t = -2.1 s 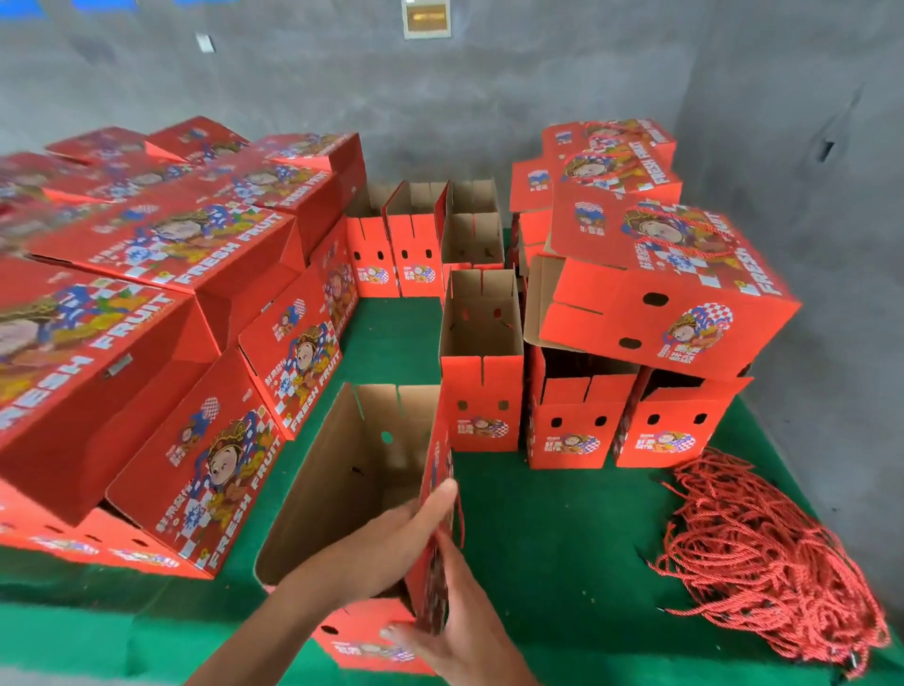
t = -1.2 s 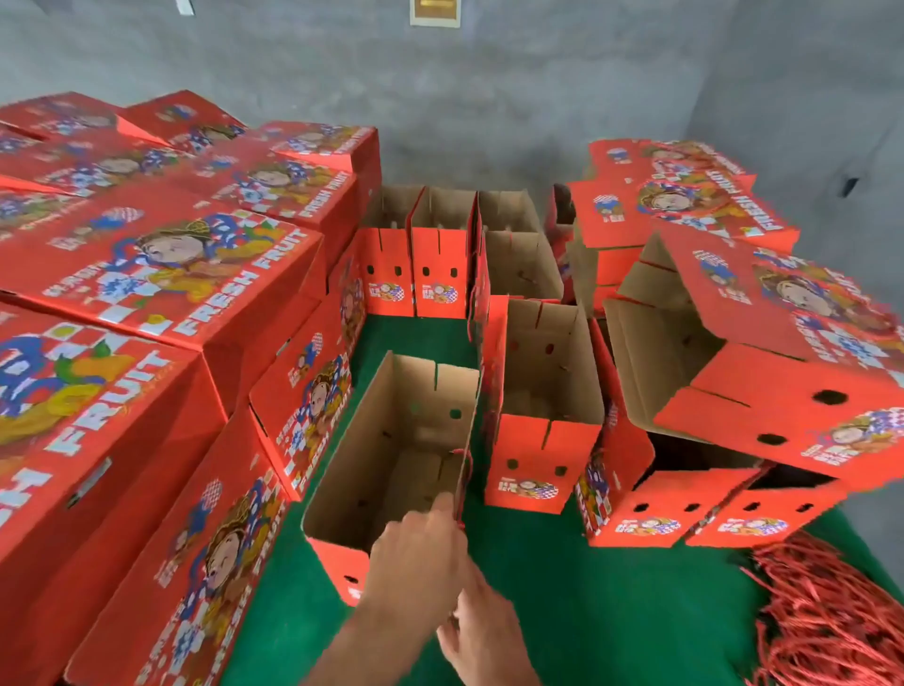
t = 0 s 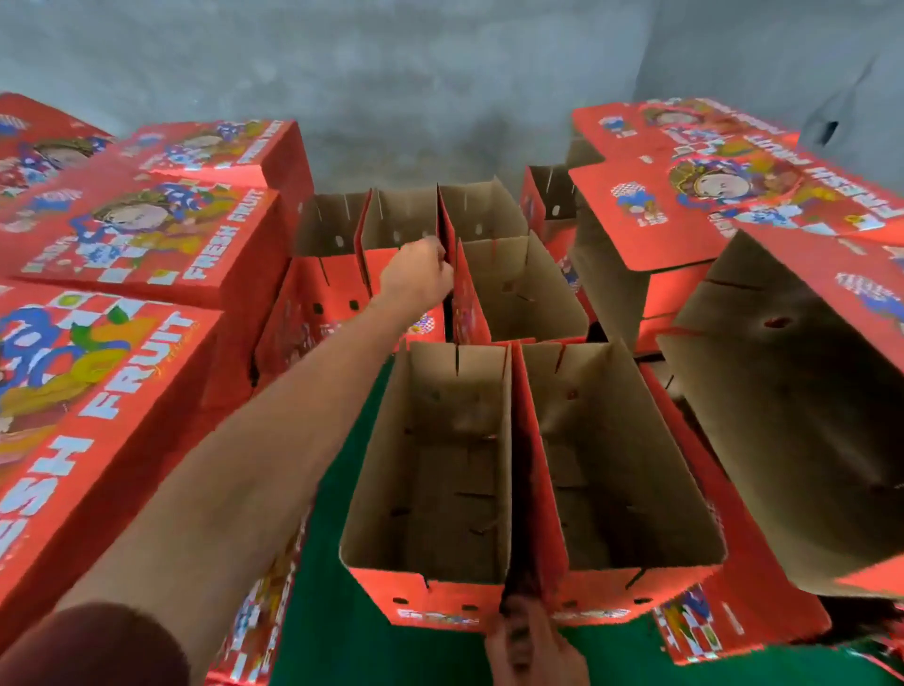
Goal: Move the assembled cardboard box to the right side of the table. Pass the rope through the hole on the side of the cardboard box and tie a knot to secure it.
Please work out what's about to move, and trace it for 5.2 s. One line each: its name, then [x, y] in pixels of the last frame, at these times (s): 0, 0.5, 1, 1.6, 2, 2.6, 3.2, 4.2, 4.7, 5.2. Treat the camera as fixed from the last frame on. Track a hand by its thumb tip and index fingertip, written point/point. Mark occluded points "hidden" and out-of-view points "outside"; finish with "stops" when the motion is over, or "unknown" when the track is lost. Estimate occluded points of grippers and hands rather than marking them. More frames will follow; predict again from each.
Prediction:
red cardboard fruit box: [435, 488] [439, 477] [442, 466] [431, 522] stops
red cardboard fruit box: [403, 248] [408, 254] [413, 259] [415, 294] [441, 165] [779, 563] outside outside outside outside

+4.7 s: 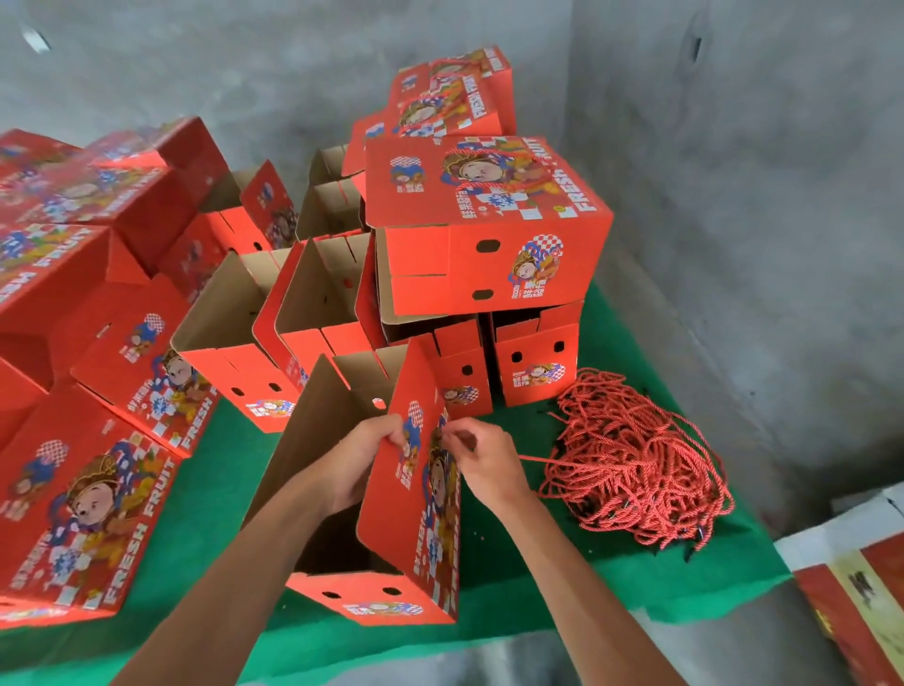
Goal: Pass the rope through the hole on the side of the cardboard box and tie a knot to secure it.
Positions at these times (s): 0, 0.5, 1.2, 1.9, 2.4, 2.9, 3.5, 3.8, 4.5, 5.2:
red rope handle: [530, 458] [523, 451] [494, 443] [518, 437] [504, 471] [481, 459] [456, 495] [470, 454] [464, 452] [464, 466]
right hand: [450, 435]/[442, 430] [440, 426]/[431, 428] [519, 458]/[520, 461] [531, 445]/[540, 440] [486, 506]/[474, 481] [481, 489]/[488, 489] [444, 502]/[442, 512] [446, 501]/[446, 510] [440, 502]/[440, 508] [542, 502]/[535, 498]

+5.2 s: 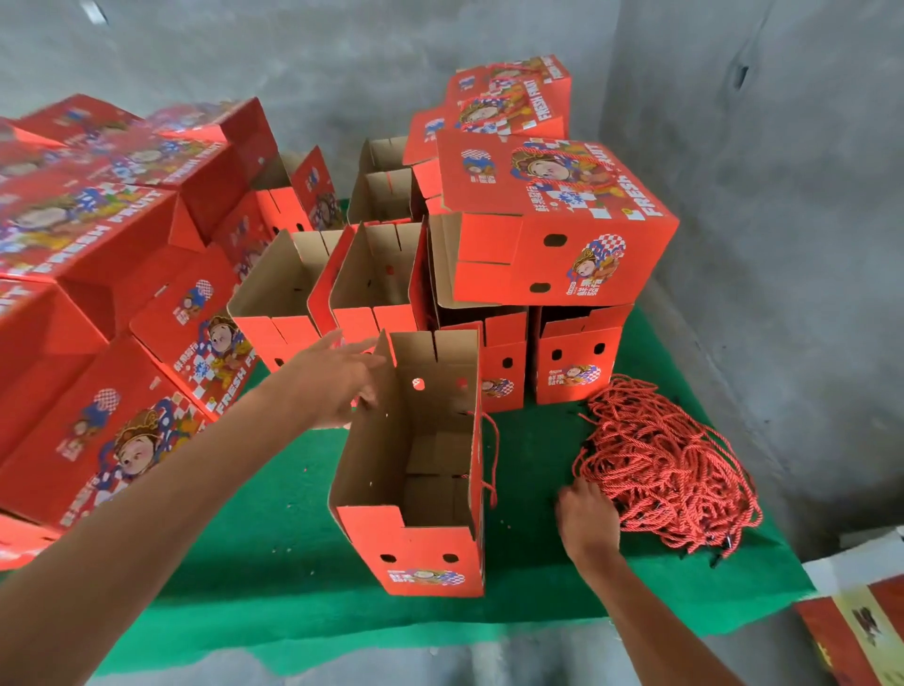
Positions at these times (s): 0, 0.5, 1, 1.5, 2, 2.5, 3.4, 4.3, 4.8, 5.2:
red cardboard fruit box: [417, 460] [400, 535] [386, 494] [381, 494] [382, 492] [384, 489] [390, 486] [370, 472] [371, 471] [378, 472]
red rope handle: [581, 474] [584, 468] [560, 484] [563, 488] [555, 485] [533, 480] [526, 480] [456, 469] [458, 457] [459, 447]
left hand: [357, 416]/[380, 408] [418, 450]/[427, 404] [460, 453]/[454, 450] [449, 442]/[433, 415] unknown
right hand: [572, 497]/[564, 494] [557, 475]/[555, 467] [486, 450]/[478, 465] [485, 457]/[479, 477] [475, 445]/[479, 472] [551, 479]/[560, 484] [510, 521]/[514, 525] [451, 487]/[448, 492] [451, 484]/[455, 485] [450, 489]/[456, 498]

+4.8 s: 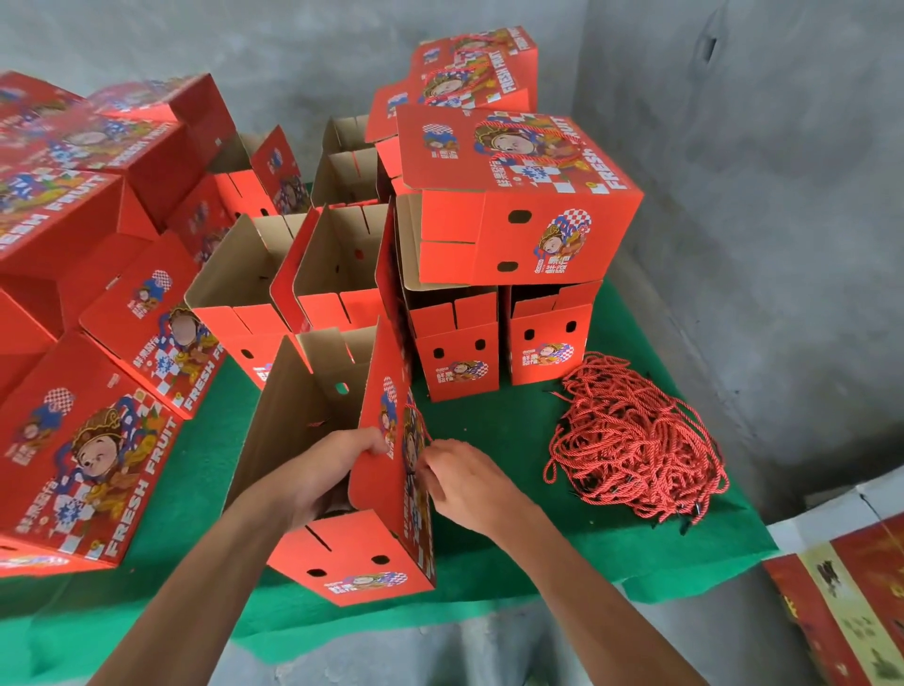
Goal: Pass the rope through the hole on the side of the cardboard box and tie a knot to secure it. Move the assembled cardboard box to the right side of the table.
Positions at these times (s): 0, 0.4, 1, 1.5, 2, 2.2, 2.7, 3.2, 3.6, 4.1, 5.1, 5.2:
red cardboard fruit box: [339, 460] [346, 460] [339, 465] [329, 467] [251, 477] [216, 462] [231, 368] [228, 362] [243, 332] [259, 287] [275, 247] [276, 254]
red rope handle: [428, 441] [429, 431] [408, 424] [394, 425] [285, 421] [285, 421] [285, 421] [285, 421] [285, 421] [285, 421] hidden hidden
left hand: [391, 443]/[394, 447] [407, 446]/[403, 453] [405, 475]/[400, 488] [375, 435]/[377, 462] [309, 426]/[324, 438] [263, 421]/[279, 440] [243, 346]/[260, 365] [241, 348]/[246, 364] [252, 316]/[251, 342] [273, 264]/[279, 291] [292, 235]/[299, 250] [291, 234]/[296, 248]
right hand: [423, 468]/[428, 469] [423, 474]/[429, 482] [404, 471]/[397, 481] [390, 504]/[384, 461] [282, 567]/[313, 448] [241, 545]/[277, 438] [219, 440]/[271, 373] [224, 423]/[261, 378] [236, 391]/[275, 347] [267, 336]/[298, 306] [276, 293]/[305, 270] [284, 278]/[303, 260]

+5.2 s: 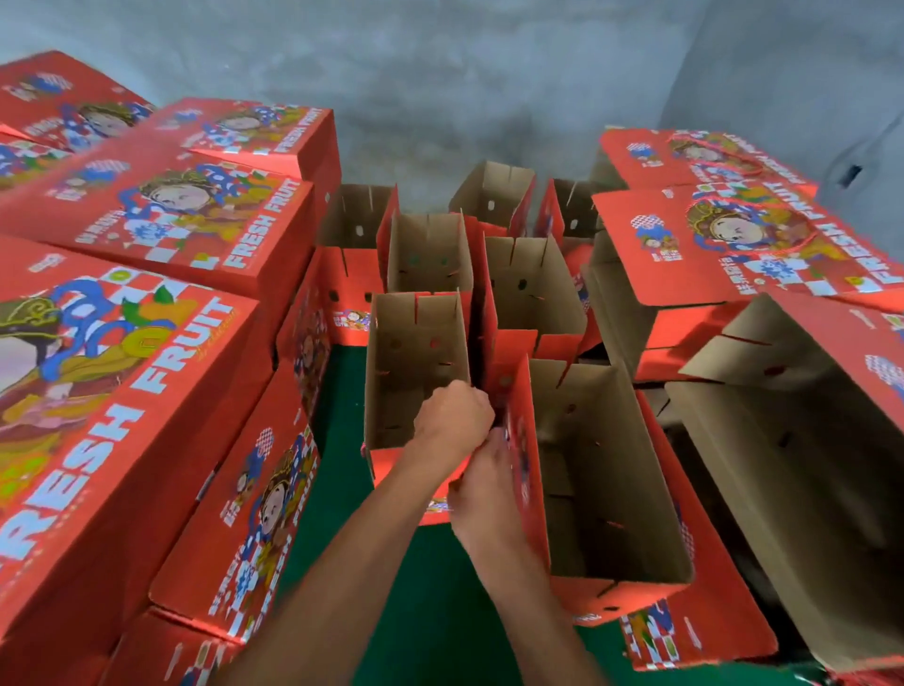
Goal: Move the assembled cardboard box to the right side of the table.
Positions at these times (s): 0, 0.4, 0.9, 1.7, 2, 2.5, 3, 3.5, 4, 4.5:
red cardboard fruit box: [418, 396] [422, 405] [428, 392] [425, 377] [420, 365] [428, 338] [431, 334] [430, 344] stops
red cardboard fruit box: [353, 262] [353, 262] [353, 262] [353, 262] [353, 262] [353, 262] [357, 258] [362, 246] [371, 133] [449, 123]
red cardboard fruit box: [493, 199] [493, 199] [493, 199] [502, 199] [514, 205] [509, 209] [520, 211] stops
red cardboard fruit box: [531, 304] [531, 304] [511, 291] [494, 237] stops
left hand: [470, 394]/[463, 405] [467, 333]/[470, 344] [442, 324]/[452, 279] [448, 315]/[446, 309] [452, 311]/[452, 300] [444, 242]/[444, 228] [356, 264]/[363, 263] [367, 198]/[374, 193] [385, 62]/[403, 52] [478, 89]/[509, 74]
right hand: [462, 473]/[484, 437] [480, 354]/[476, 343] [485, 225]/[479, 232] [505, 209]/[498, 213] [536, 225]/[527, 230] [523, 236]/[516, 234] [417, 237]/[414, 232] [377, 227]/[391, 221] [377, 157]/[406, 146] [462, 223]/[517, 154]

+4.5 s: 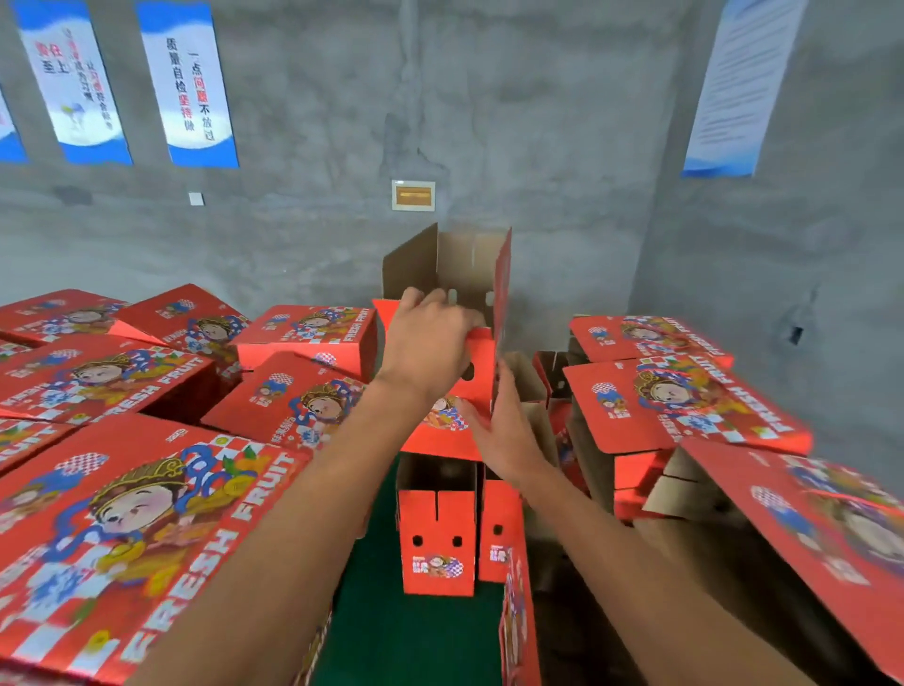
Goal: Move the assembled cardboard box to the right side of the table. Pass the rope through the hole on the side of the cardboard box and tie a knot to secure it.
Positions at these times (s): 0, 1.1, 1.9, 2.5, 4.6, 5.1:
red cardboard fruit box: [449, 339] outside outside outside hidden outside
right hand: [458, 400]/[492, 356] outside outside outside outside outside

